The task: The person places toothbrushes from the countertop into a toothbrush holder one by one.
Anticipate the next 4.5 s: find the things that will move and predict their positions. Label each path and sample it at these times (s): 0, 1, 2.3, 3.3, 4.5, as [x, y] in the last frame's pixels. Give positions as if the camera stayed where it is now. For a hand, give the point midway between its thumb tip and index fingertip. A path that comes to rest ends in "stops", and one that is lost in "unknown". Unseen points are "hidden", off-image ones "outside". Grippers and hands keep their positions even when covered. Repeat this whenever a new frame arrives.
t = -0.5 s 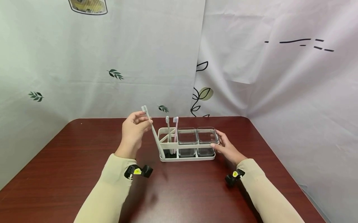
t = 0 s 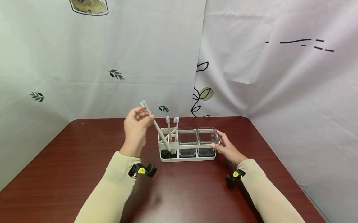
white toothbrush: [157, 126] [161, 122] [172, 134] [174, 139] [176, 141]
left hand: [146, 111] [150, 107] [169, 123] [173, 131] [176, 133]

